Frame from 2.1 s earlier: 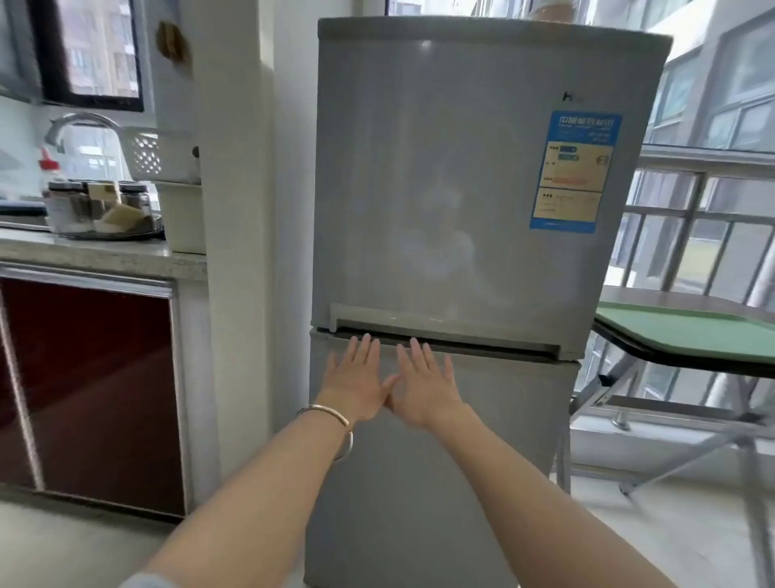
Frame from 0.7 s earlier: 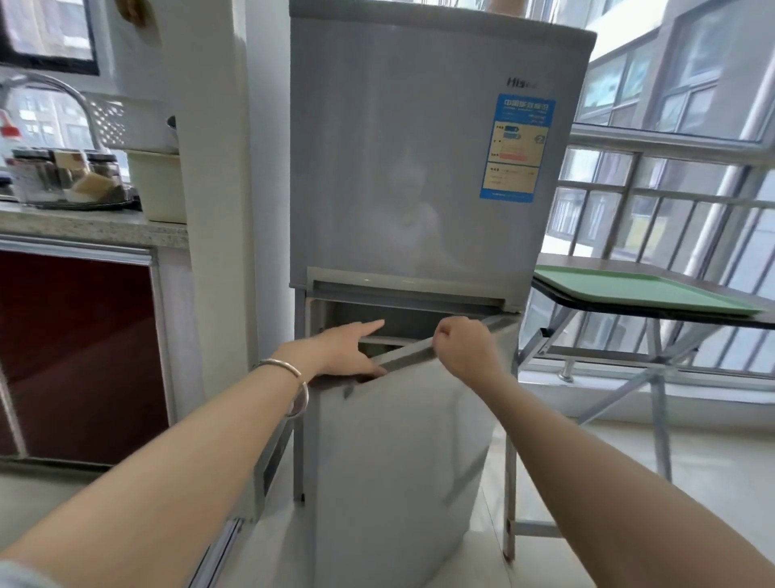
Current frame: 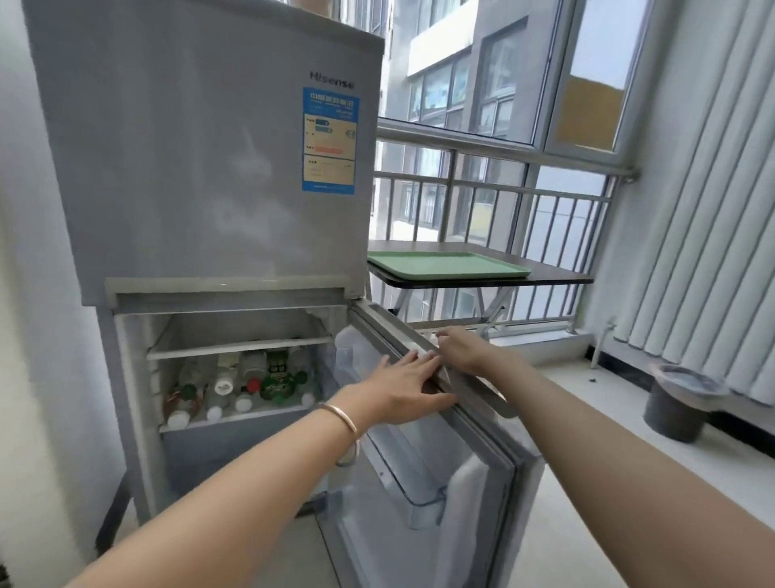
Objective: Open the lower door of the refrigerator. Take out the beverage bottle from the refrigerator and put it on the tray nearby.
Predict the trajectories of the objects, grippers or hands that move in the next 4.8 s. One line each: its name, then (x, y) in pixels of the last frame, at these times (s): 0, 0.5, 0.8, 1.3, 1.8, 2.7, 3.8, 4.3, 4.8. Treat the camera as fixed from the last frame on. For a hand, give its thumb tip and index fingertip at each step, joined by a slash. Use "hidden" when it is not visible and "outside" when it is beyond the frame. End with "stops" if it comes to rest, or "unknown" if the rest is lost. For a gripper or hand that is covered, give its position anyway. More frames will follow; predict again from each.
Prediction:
lower refrigerator door: (418, 473) (443, 464) (435, 470) (482, 451) stops
green-capped water bottle with green and white label: hidden hidden hidden hidden (285, 364) (283, 363) (370, 262) (412, 192) (395, 214)
left hand: (458, 395)/(444, 352) (500, 405)/(480, 342) (496, 401)/(476, 341) (311, 367)/(295, 340) (266, 395)/(260, 378) (274, 392)/(267, 364) (380, 267)/(373, 250) (422, 197)/(401, 189) (397, 238)/(381, 226)
right hand: (444, 345)/(437, 352) (514, 355)/(515, 360) (510, 357)/(515, 363) (346, 359)/(341, 345) (285, 405)/(286, 390) (276, 384)/(282, 369) (378, 204)/(383, 205) (403, 237)/(414, 223) (388, 257)/(403, 247)

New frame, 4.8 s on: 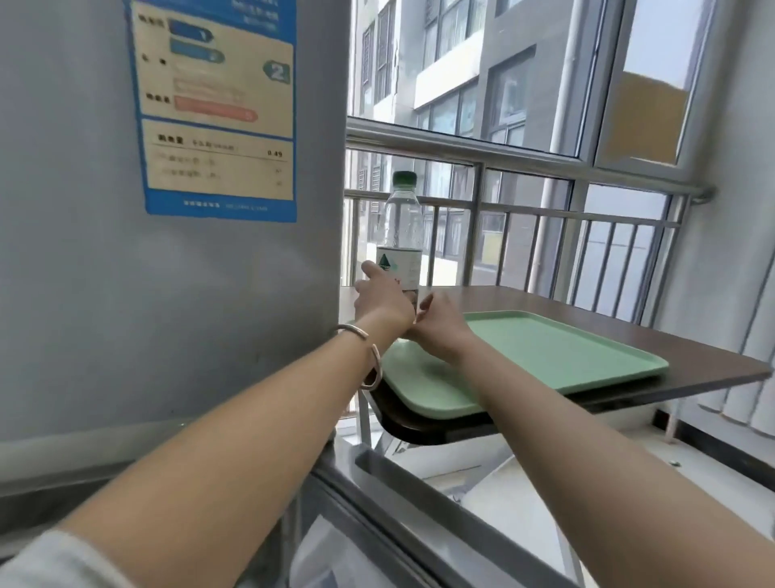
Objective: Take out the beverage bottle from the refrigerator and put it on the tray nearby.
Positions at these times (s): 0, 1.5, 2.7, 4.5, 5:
red-capped water bottle with red label: (148, 517) (148, 517) (166, 558) (455, 260) (436, 257)
left hand: (405, 296)/(375, 274) outside/(122, 561) outside/(155, 556) (467, 275)/(468, 309) (462, 291)/(453, 305)
right hand: (389, 332)/(415, 311) (148, 563)/outside (142, 554)/(167, 542) (444, 316)/(453, 313) (434, 311)/(451, 304)

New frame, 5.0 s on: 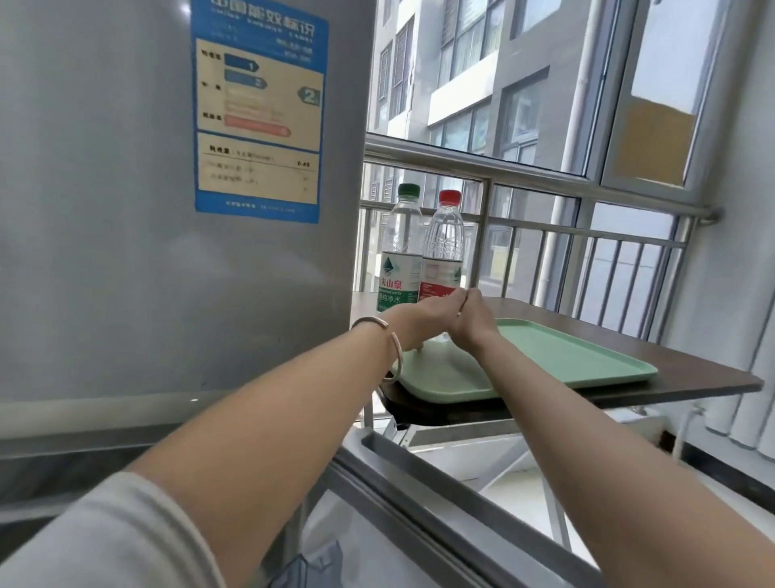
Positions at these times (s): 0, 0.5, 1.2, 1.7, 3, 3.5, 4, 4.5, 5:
square clear bottle with cartoon label: hidden hidden hidden (71, 540) outside outside (243, 412) (460, 261) (510, 280)
left hand: (464, 294)/(457, 308) (451, 275)/(455, 304) (241, 480)/(223, 517) (92, 586)/(80, 560) (83, 576)/(77, 576) (171, 485)/(111, 501) (339, 243)/(253, 279) (533, 106)/(458, 166) (469, 308)/(458, 305)
right hand: (439, 313)/(455, 308) (448, 285)/(443, 298) (226, 510)/(238, 490) outside/(113, 550) outside/(163, 533) outside/(165, 584) (275, 454)/(325, 386) (404, 333)/(472, 294) (479, 315)/(530, 295)

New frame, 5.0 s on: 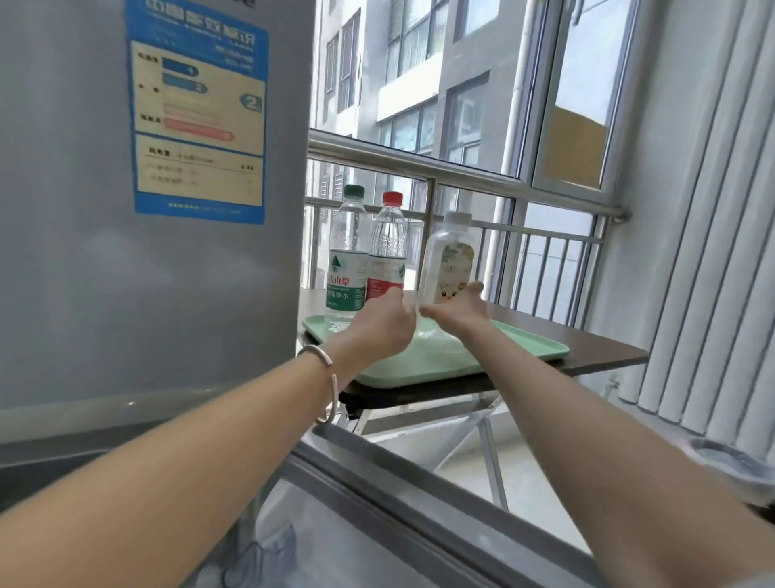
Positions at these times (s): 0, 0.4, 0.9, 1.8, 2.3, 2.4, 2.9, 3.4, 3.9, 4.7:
square clear bottle with cartoon label: (447, 276) (425, 276) stops
green-capped clear water bottle: outside outside outside outside outside outside outside outside outside (364, 260)
left hand: (410, 302)/(401, 300) (387, 313)/(393, 311) (377, 292)/(387, 298) outside outside outside outside outside (87, 430)/(40, 436) (377, 236)/(354, 222)
right hand: (421, 308)/(465, 290) (406, 313)/(441, 290) (423, 299)/(414, 305) outside/(123, 587) outside outside outside outside/(30, 577) outside (343, 312)/(393, 285)

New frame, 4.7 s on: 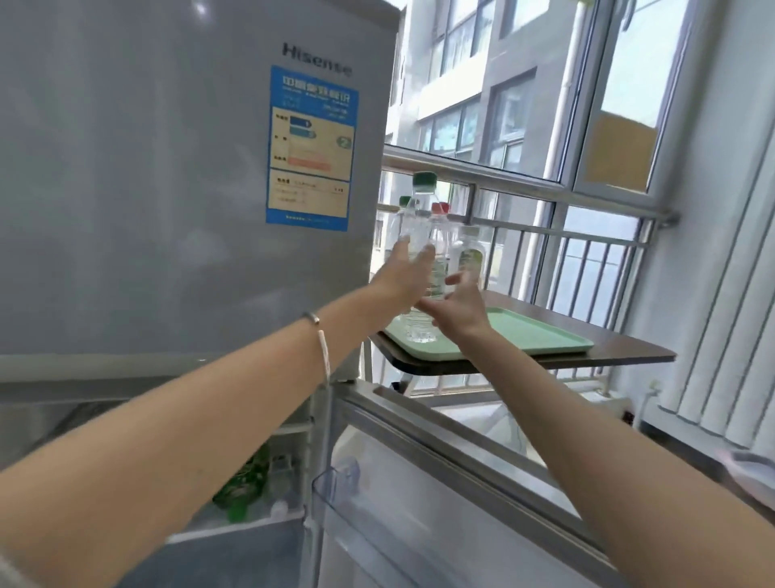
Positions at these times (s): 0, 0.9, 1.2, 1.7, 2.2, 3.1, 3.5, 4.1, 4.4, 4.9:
white-capped clear bottle with red-marked label: (281, 483) (281, 483) (281, 483) (281, 483) (276, 478) (250, 474) (262, 475) (383, 329) (465, 268) (451, 266)
left hand: (434, 243)/(414, 231) (423, 269)/(429, 288) (344, 339)/(349, 345) (227, 484)/(237, 499) (209, 544)/(207, 563) (255, 503)/(249, 463) (289, 457)/(263, 420) (420, 315)/(379, 273) (502, 252)/(443, 210) (456, 299)/(456, 305)
right hand: (402, 300)/(441, 280) (411, 302)/(401, 298) (337, 359)/(327, 376) (231, 515)/(234, 531) (254, 514)/(284, 490) (253, 473)/(245, 440) (259, 405)/(270, 380) (370, 386)/(377, 350) (421, 329)/(461, 296) (436, 301)/(446, 296)

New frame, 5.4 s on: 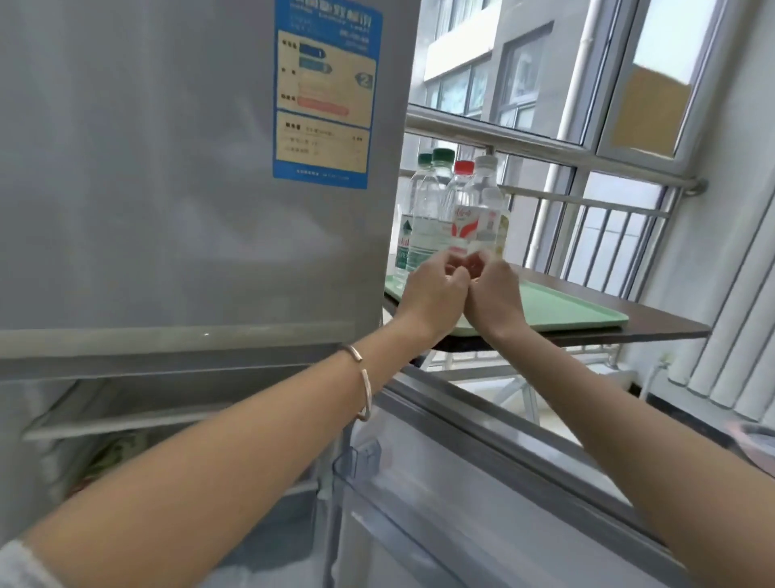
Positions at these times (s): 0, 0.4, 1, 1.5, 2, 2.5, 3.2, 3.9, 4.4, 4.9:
large green plum tea bottle: (237, 447) (237, 447) (237, 447) (237, 454) (228, 466) (245, 495) (455, 240) (467, 243) (467, 239) (440, 247)
left hand: (462, 267)/(471, 265) (312, 397)/(324, 389) (209, 506)/(219, 496) (188, 520)/(195, 505) (243, 496)/(224, 462) (285, 493)/(256, 434) (513, 219)/(440, 159) (495, 211)/(443, 174) (457, 234)/(446, 210) (259, 392)/(263, 400)
right hand: (454, 273)/(457, 265) (314, 406)/(312, 386) (233, 494)/(245, 481) (233, 492)/(249, 479) (243, 427)/(257, 421) (230, 395)/(259, 380) (514, 216)/(510, 211) (430, 295)/(502, 233) (439, 297)/(437, 287) (248, 459)/(247, 470)

